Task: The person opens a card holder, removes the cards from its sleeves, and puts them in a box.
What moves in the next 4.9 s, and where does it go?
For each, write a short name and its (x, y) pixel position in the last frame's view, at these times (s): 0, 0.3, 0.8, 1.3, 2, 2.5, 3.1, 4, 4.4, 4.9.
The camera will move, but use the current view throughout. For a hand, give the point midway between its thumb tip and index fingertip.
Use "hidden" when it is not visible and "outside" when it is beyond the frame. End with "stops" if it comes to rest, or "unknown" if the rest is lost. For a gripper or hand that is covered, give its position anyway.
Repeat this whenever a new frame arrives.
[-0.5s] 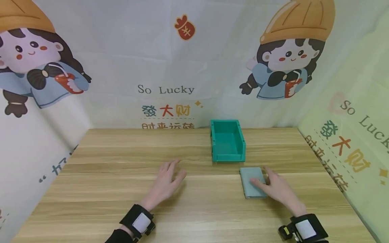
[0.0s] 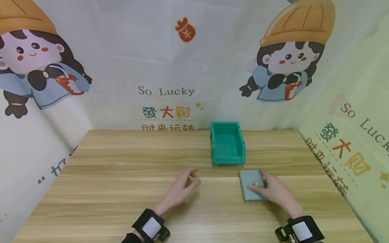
pale blue card holder: (253, 186) (247, 187) (231, 188) (217, 188) (210, 189) (207, 191) stops
left hand: (195, 171) (199, 175) (201, 178) stops
right hand: (245, 173) (239, 174) (225, 179) (213, 182) (206, 184) (205, 187) (206, 185) (208, 183) (214, 183) (223, 184)

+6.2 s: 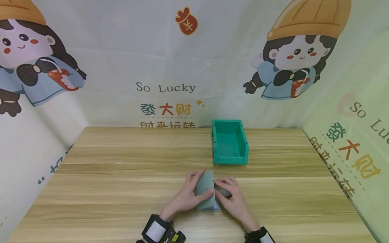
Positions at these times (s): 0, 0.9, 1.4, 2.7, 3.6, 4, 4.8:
pale blue card holder: (207, 192) (203, 194) (198, 194) stops
left hand: (203, 174) (188, 174) (181, 180) (193, 186) (193, 184) (193, 185) (189, 182)

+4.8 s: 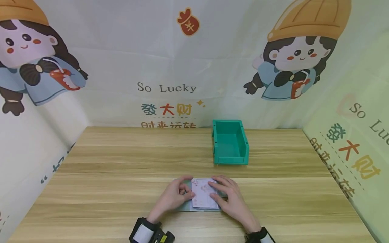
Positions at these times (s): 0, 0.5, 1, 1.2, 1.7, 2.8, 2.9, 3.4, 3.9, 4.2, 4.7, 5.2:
pink patterned card: (201, 192) (196, 192) (190, 191) (188, 192) (196, 186) (215, 182) (219, 175) (231, 151) (227, 143) (226, 144) (224, 147) (223, 150)
left hand: (189, 181) (185, 180) (180, 178) (180, 177) (184, 173) (197, 180) stops
right hand: (204, 184) (204, 184) (204, 184) (204, 184) (207, 183) (214, 179) (217, 174) (228, 151) (223, 141) (221, 140) (221, 146) (220, 147)

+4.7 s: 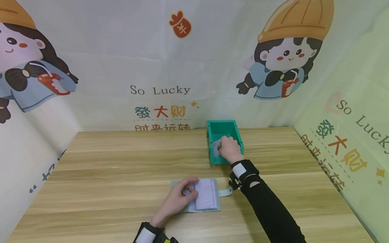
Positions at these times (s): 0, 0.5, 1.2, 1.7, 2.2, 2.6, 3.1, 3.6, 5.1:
right hand: (216, 147) (215, 148) (214, 145) (202, 170) (199, 179) (197, 178) (199, 178) (199, 181) (196, 186)

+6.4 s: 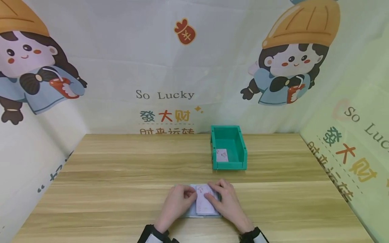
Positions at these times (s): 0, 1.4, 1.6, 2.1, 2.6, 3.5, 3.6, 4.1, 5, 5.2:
pink patterned card: (205, 199) (205, 199) (205, 199) (203, 199) (200, 199) (186, 195) (186, 193) (200, 195) (206, 191) (208, 189)
left hand: (192, 189) (194, 188) (193, 187) (191, 187) (191, 187) (178, 186) (179, 185) (190, 186) stops

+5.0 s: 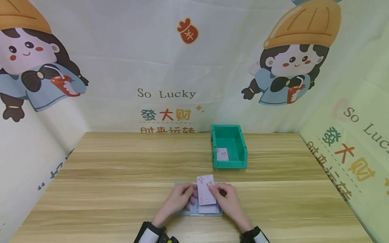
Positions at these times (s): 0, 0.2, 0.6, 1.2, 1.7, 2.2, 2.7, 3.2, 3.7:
pink patterned card: (207, 190) (209, 188) (216, 175) (225, 155) (226, 143) (222, 148) (222, 151) (222, 153) (222, 155)
right hand: (205, 186) (207, 184) (214, 173) (222, 155) (222, 143) (219, 146) (218, 150) stops

